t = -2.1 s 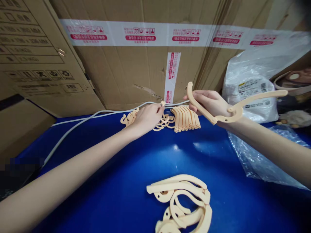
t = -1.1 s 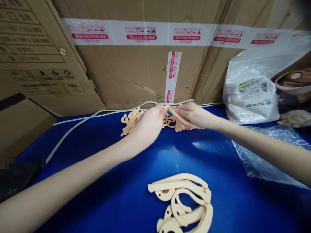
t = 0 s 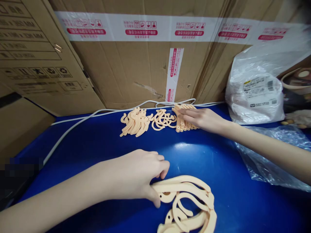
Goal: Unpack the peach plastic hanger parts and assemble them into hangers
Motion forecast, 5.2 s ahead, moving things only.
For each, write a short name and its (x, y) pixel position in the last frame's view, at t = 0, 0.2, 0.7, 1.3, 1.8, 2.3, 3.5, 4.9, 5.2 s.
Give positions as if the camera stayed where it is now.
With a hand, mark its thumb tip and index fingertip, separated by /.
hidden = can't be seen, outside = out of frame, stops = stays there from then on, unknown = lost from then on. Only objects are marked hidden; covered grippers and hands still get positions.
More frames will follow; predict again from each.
peach folding hanger: (195, 198) (200, 193) (199, 170) (243, 142) (223, 136) (168, 119) (169, 126) (175, 104) (177, 109)
left hand: (163, 206)/(159, 184) (163, 180)/(160, 178) (169, 128)/(167, 139) (138, 103)/(133, 112) (146, 103)/(145, 110) (178, 133)/(179, 114) (165, 116)/(167, 121) (168, 114)/(170, 117) (172, 111)/(170, 119)
right hand: (188, 118)/(180, 118) (189, 118)/(181, 119) (174, 136)/(170, 133) (195, 104)/(184, 111) (204, 94)/(197, 93) (188, 115)/(185, 110) (172, 111)/(175, 120) (190, 108)/(191, 103) (180, 112)/(180, 112)

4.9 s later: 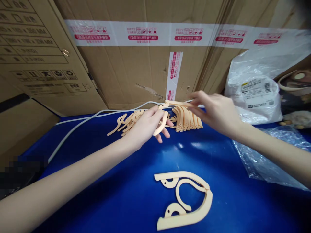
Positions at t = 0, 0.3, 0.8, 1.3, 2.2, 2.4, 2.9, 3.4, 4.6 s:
peach folding hanger: (175, 105) (177, 110) (196, 93) (191, 115) hidden hidden hidden hidden hidden
peach folding hanger: (191, 198) (191, 198) (191, 198) (191, 198) (196, 168) (200, 159) (217, 167) (232, 149) (165, 121)
peach hanger end piece: (162, 123) (166, 119) (145, 102) (136, 118) hidden hidden hidden hidden hidden
peach hanger end piece: hidden hidden hidden hidden hidden (167, 157) (161, 159) (135, 111) hidden
left hand: (168, 114)/(170, 117) (172, 112)/(170, 119) (146, 106)/(144, 113) (142, 117)/(139, 114) (179, 144)/(176, 147) (176, 136)/(174, 140) (171, 130)/(165, 138) (141, 103)/(137, 113) (173, 127)/(174, 125)
right hand: (188, 108)/(190, 104) (179, 112)/(180, 112) (196, 96)/(194, 99) (194, 117)/(190, 117) (181, 143)/(176, 139) (183, 136)/(179, 132) (183, 135)/(185, 141) (191, 113)/(189, 123) (194, 118)/(201, 116)

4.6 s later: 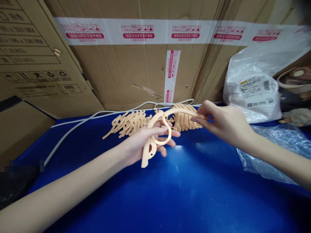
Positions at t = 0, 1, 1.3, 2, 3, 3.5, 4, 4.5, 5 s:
peach folding hanger: (163, 122) (163, 113) (168, 113) (170, 113) (172, 112) (174, 111) (169, 115) (171, 103) (209, 115)
peach hanger arm: (187, 112) (193, 107) (195, 113) (196, 116) hidden hidden hidden hidden hidden
left hand: (171, 128)/(172, 126) (171, 121)/(173, 114) (176, 119)/(178, 112) (178, 120)/(181, 113) (180, 120)/(182, 113) (181, 118)/(184, 111) (176, 78)/(182, 101) (164, 105)/(155, 119) (164, 107)/(162, 119)
right hand: (192, 119)/(200, 116) (191, 102)/(191, 105) (188, 104)/(187, 106) (195, 113)/(193, 110) (195, 114)/(194, 109) (194, 115)/(194, 109) (188, 101)/(183, 110) (179, 107)/(175, 108) (186, 91)/(180, 101)

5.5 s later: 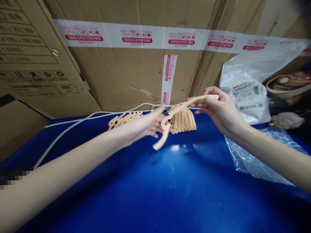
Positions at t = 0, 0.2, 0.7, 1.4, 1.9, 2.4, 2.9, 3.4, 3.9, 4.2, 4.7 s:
peach folding hanger: (185, 106) (183, 120) (171, 125) (199, 120) (192, 115) hidden hidden hidden hidden hidden hidden
peach hanger end piece: (163, 135) (191, 131) (167, 149) (152, 161) (113, 126) (110, 127) hidden hidden hidden hidden hidden
left hand: (168, 111)/(171, 128) (164, 126)/(164, 132) (161, 133)/(166, 140) (157, 139)/(146, 152) (125, 120)/(112, 124) unknown
right hand: (199, 101)/(206, 96) (188, 119)/(194, 116) (183, 129)/(190, 130) (189, 107)/(186, 116) (196, 116)/(192, 116) (195, 118)/(191, 118) (199, 119)/(193, 118) (197, 119)/(194, 120) (198, 123)/(194, 124) (195, 121)/(191, 117) (192, 129)/(191, 119)

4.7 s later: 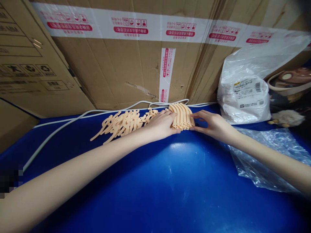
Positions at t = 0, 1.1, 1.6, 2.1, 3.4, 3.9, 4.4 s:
left hand: (180, 132)/(177, 116) (153, 179)/(153, 154) (151, 181)/(151, 155) (151, 180)/(151, 154) (157, 191)/(153, 155) (157, 189)/(153, 156) (157, 189)/(153, 156)
right hand: (191, 128)/(189, 118) (174, 179)/(162, 156) (173, 177)/(162, 156) (173, 177)/(162, 156) (173, 178)/(161, 157) (189, 118)/(189, 110) (182, 112)/(191, 107)

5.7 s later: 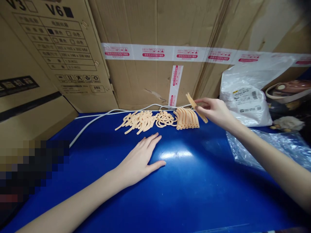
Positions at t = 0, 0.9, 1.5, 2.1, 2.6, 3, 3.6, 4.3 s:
pair of peach hanger arms: (196, 108) (165, 152) (167, 153) (168, 152) (169, 149) (170, 150) stops
peach hanger hook: hidden hidden hidden hidden hidden hidden (164, 120) (163, 112)
left hand: (166, 160)/(161, 137) (158, 156)/(163, 151) (156, 155)/(160, 152) (158, 158)/(161, 153) (160, 152)/(161, 152) (161, 154)/(161, 151) (161, 155)/(159, 150) (161, 155)/(165, 145)
right hand: (196, 109)/(193, 106) (176, 158)/(172, 150) (177, 158)/(173, 152) (178, 157)/(173, 151) (178, 153)/(175, 149) (178, 155)/(175, 148) (164, 124)/(166, 121) (165, 117)/(166, 117)

